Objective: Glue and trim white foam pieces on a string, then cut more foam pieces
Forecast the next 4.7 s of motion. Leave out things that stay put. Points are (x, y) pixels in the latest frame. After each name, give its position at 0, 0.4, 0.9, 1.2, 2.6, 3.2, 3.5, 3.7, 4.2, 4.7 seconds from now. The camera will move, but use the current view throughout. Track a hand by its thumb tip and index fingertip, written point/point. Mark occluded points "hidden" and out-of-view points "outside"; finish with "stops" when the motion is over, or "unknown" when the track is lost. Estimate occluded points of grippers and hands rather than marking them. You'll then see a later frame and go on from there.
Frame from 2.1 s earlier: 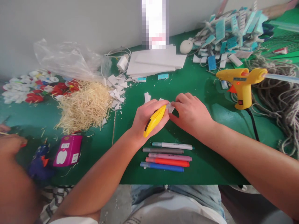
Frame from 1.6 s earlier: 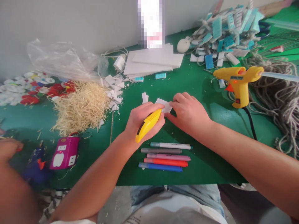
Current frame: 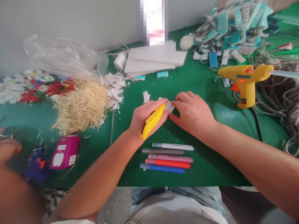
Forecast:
yellow utility knife: (154, 121) (153, 124) (146, 129) (143, 128) (151, 124) (152, 124) (152, 124) (152, 124) (149, 125) (135, 126)
white foam rectangle: (167, 105) (166, 105) (165, 105) (164, 105) (161, 99) stops
left hand: (167, 110)/(169, 102) (166, 110)/(169, 106) (161, 114)/(164, 112) (161, 113)/(162, 107) (164, 112)/(167, 106) (166, 113)/(168, 106) (166, 114)/(168, 106) (167, 114)/(168, 107) (164, 112)/(166, 104) (152, 109)/(155, 99)
right hand: (170, 111)/(172, 109) (170, 111)/(172, 109) (168, 112)/(173, 109) (168, 112)/(172, 109) (177, 113)/(173, 104) (177, 113)/(172, 105) (178, 112)/(173, 105) (180, 111)/(172, 105) (179, 109)/(173, 101) (176, 98)/(168, 83)

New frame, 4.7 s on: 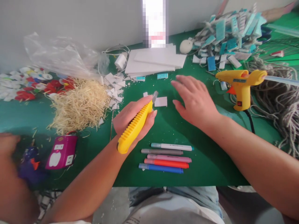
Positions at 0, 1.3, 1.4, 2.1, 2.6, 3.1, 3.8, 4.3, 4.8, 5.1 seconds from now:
yellow utility knife: (136, 126) (133, 129) (133, 129) (134, 129) (141, 128) (133, 129) (135, 129) (142, 124) (143, 124) (145, 124)
white foam rectangle: (161, 101) (165, 113) (165, 113) (164, 114) (166, 111) (168, 108) (167, 109) stops
left hand: (153, 110)/(156, 100) (151, 111)/(154, 103) (151, 111)/(154, 103) (152, 111)/(155, 103) (158, 115)/(160, 108) (152, 114)/(154, 105) (154, 113)/(155, 105) (158, 114)/(159, 106) (159, 115)/(161, 107) (160, 116)/(163, 108)
right hand: (176, 100)/(168, 85) (171, 117)/(163, 105) (172, 118)/(162, 106) (169, 118)/(166, 108) (171, 114)/(168, 105) (174, 105)/(172, 108) (173, 112)/(165, 104) (170, 112)/(167, 108) stops

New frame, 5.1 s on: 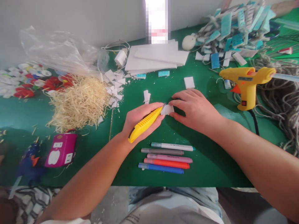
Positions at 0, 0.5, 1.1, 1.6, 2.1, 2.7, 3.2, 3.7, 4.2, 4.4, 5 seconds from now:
yellow utility knife: (146, 123) (145, 126) (143, 129) (137, 134) (138, 130) (143, 127) (147, 129) (149, 129) (148, 130) (147, 132) (146, 135)
left hand: (161, 115)/(164, 107) (161, 114)/(163, 109) (159, 115)/(163, 112) (154, 116)/(158, 115) (155, 112)/(158, 107) (161, 115)/(162, 109) (165, 118)/(167, 112) (166, 119)/(169, 113) (166, 119)/(169, 113) (164, 119)/(169, 115) (162, 120)/(166, 116)
right hand: (171, 110)/(168, 106) (171, 110)/(169, 107) (172, 111)/(170, 108) (172, 110)/(170, 108) (176, 111)/(164, 103) (170, 114)/(162, 104) (171, 113)/(164, 106) stops

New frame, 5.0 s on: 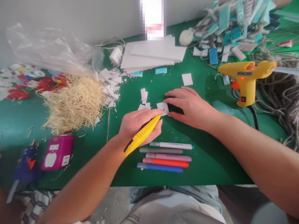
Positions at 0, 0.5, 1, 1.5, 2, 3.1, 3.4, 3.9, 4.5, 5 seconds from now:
yellow utility knife: (143, 134) (138, 138) (142, 130) (145, 128) (141, 134) (139, 126) (142, 123) (143, 123) (142, 123) (139, 121)
white foam rectangle: (163, 108) (162, 108) (164, 109) (164, 108) (162, 109) (167, 109) stops
left hand: (159, 118)/(164, 115) (156, 119)/(160, 117) (161, 116)/(164, 111) (163, 117)/(167, 111) (159, 118)/(162, 115) (159, 113)/(159, 107) (161, 113)/(161, 105) (161, 114)/(162, 105) (161, 113)/(160, 104) (161, 111)/(159, 104)
right hand: (169, 111)/(162, 104) (169, 112)/(162, 104) (169, 111)/(162, 105) (169, 112)/(162, 105) (169, 111)/(162, 105) (171, 112)/(166, 100) (171, 112)/(168, 104) (170, 112)/(168, 105) (175, 111)/(169, 105) (174, 111)/(168, 106)

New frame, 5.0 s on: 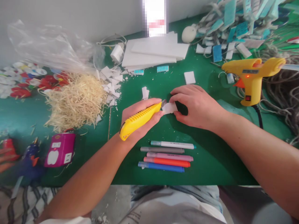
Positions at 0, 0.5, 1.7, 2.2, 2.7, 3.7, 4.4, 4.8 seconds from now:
yellow utility knife: (141, 120) (144, 120) (144, 125) (142, 129) (137, 132) (146, 122) (137, 121) (136, 120)
left hand: (162, 110)/(161, 102) (164, 112)/(163, 103) (161, 111)/(165, 108) (160, 112)/(163, 110) (156, 113)/(159, 112) (165, 112)/(166, 104) (159, 108)/(158, 100) (156, 106)/(155, 98)

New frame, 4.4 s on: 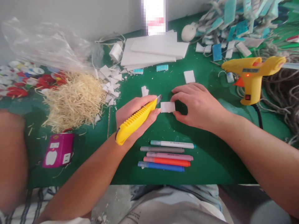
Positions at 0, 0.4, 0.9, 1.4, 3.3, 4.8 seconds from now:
yellow utility knife: (136, 121) (135, 120) (133, 116) (133, 115) (129, 117) (126, 112)
white foam rectangle: (168, 107) (165, 108) (162, 110) (161, 111) (170, 105) (170, 105)
left hand: (159, 107)/(158, 100) (155, 106)/(155, 97) (153, 101)/(148, 88) (158, 103)/(152, 90) (146, 101)/(151, 93) (145, 96)/(147, 87)
right hand: (176, 109)/(171, 104) (175, 108)/(167, 103) (169, 111)/(166, 105) (159, 111)/(166, 110) (173, 107)/(170, 100) (183, 95)/(174, 89)

